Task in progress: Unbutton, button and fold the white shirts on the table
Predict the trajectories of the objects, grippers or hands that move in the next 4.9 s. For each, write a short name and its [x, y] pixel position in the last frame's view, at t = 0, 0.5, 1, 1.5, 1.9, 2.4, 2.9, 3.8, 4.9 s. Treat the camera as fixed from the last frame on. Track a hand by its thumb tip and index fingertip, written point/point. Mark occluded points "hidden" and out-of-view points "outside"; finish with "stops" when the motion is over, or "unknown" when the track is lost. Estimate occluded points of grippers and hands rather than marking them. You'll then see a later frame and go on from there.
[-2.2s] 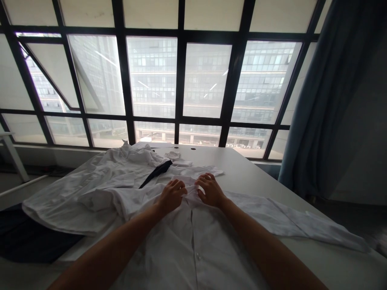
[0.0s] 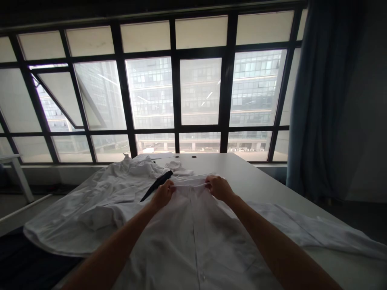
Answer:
white long-sleeved button-up shirt: [194, 243] [192, 225] [197, 239] [196, 238] [196, 231] [197, 235] [198, 241] stops
left hand: [174, 187]/[175, 185] [180, 174]/[181, 170] [183, 184]/[182, 183] [184, 193]/[183, 191] [188, 189]/[186, 190] [189, 188]/[188, 190] stops

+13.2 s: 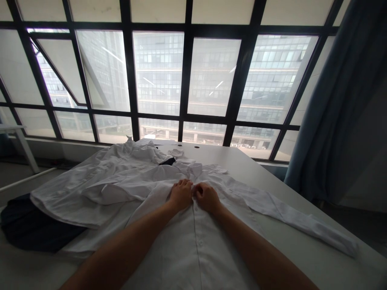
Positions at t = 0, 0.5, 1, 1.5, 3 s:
white long-sleeved button-up shirt: [194, 226] [194, 230] [191, 217] [192, 213] [196, 221]
left hand: [191, 190]/[193, 184] [196, 203]/[193, 192] [174, 171]/[172, 171] [172, 166]/[171, 164] [200, 245]/[193, 216]
right hand: [197, 191]/[194, 189] [195, 201]/[198, 190] [207, 176]/[208, 176] [208, 169]/[210, 170] [208, 231]/[212, 211]

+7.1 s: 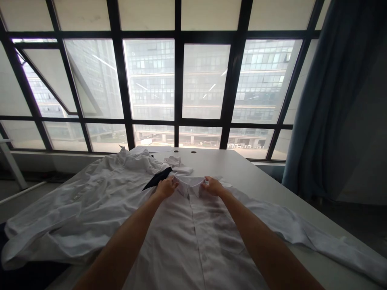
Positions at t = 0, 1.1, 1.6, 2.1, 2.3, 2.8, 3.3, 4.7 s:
white long-sleeved button-up shirt: [195, 234] [198, 231] [199, 245] [202, 263] [206, 275] [200, 254] [197, 254] [200, 246]
left hand: [177, 184]/[174, 178] [158, 199]/[157, 190] [110, 209]/[107, 209] [90, 189]/[81, 197] [142, 204]/[136, 204] [161, 222]/[153, 210] [161, 234]/[157, 221] [167, 193]/[168, 194]

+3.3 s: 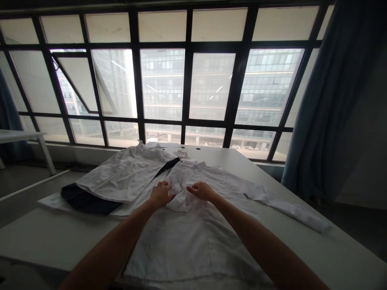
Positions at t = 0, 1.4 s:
left hand: [175, 195]/[172, 189] [178, 173]/[179, 174]
right hand: [188, 189]/[193, 195] [220, 211]/[223, 211]

